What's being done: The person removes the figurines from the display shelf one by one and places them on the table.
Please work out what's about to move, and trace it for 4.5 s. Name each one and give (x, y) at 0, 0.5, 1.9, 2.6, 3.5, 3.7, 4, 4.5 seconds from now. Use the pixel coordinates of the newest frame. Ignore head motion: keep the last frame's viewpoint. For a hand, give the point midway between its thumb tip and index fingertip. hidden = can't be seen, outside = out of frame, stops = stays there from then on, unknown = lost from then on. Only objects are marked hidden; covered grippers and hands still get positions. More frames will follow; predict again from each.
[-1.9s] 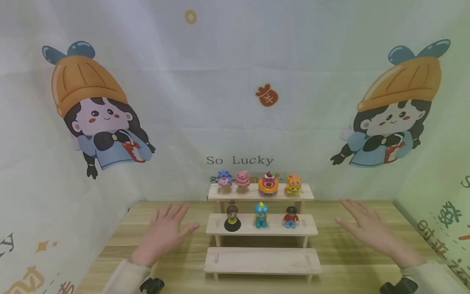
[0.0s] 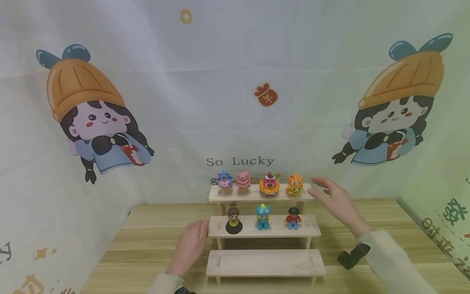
orange spiky fox figurine: (295, 185) (295, 185) (298, 185) (309, 195) (316, 240) (315, 250) (314, 271) outside
right hand: (300, 181) (288, 176) (287, 177) (296, 187) (303, 231) (302, 241) (302, 260) (303, 288)

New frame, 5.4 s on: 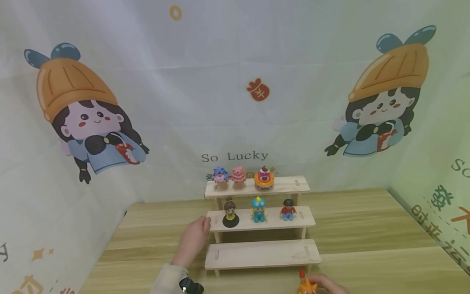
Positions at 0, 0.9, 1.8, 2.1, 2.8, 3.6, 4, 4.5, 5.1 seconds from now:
orange spiky fox figurine: (307, 287) (305, 288) (300, 281) stops
right hand: (296, 279) (295, 276) (292, 248) (290, 232) (283, 196) (270, 174) (263, 170) (258, 166) unknown

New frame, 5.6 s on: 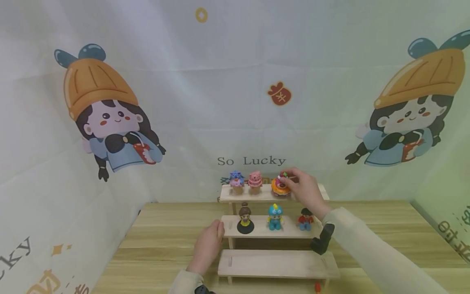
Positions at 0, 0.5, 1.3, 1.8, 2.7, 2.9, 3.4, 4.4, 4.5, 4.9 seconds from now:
pink bear figurine in orange ring: (281, 185) (284, 184) (289, 194) (297, 208) (297, 243) (297, 252) (300, 276) (296, 293) stops
right hand: (272, 174) (274, 173) (279, 182) (285, 196) (283, 228) (284, 236) (287, 258) (283, 279) stops

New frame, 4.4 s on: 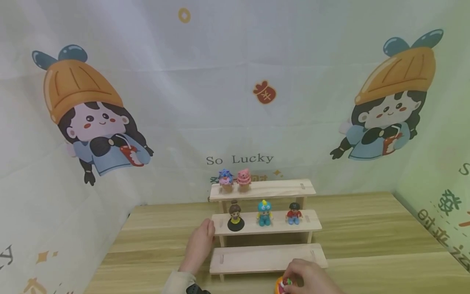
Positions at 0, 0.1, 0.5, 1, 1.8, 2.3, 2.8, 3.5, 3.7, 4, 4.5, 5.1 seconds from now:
right hand: (274, 274) (274, 274) (275, 274) (275, 273) (274, 267) (271, 246) (265, 220) (256, 186) (251, 176) (244, 168) (236, 169) (236, 171)

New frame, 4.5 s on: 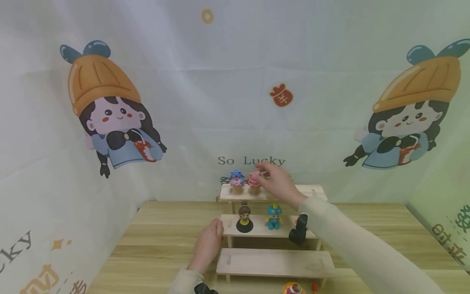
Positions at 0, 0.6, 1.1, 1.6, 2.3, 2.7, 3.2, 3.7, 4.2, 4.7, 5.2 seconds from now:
pink ice cream cone figurine: (255, 182) (255, 182) (256, 182) (257, 183) (260, 191) (263, 198) (265, 228) (269, 246) (266, 275) (264, 287) (263, 289)
right hand: (247, 170) (247, 172) (247, 173) (249, 174) (251, 180) (255, 188) (256, 215) (260, 234) (257, 260) (254, 273) (253, 276)

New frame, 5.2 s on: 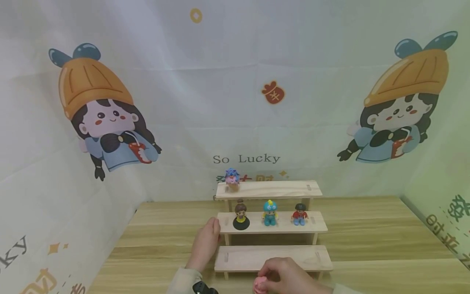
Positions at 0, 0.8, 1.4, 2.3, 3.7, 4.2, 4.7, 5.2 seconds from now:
right hand: (250, 272) (251, 274) (250, 274) (247, 250) (241, 184) (234, 171) (229, 167) (225, 170)

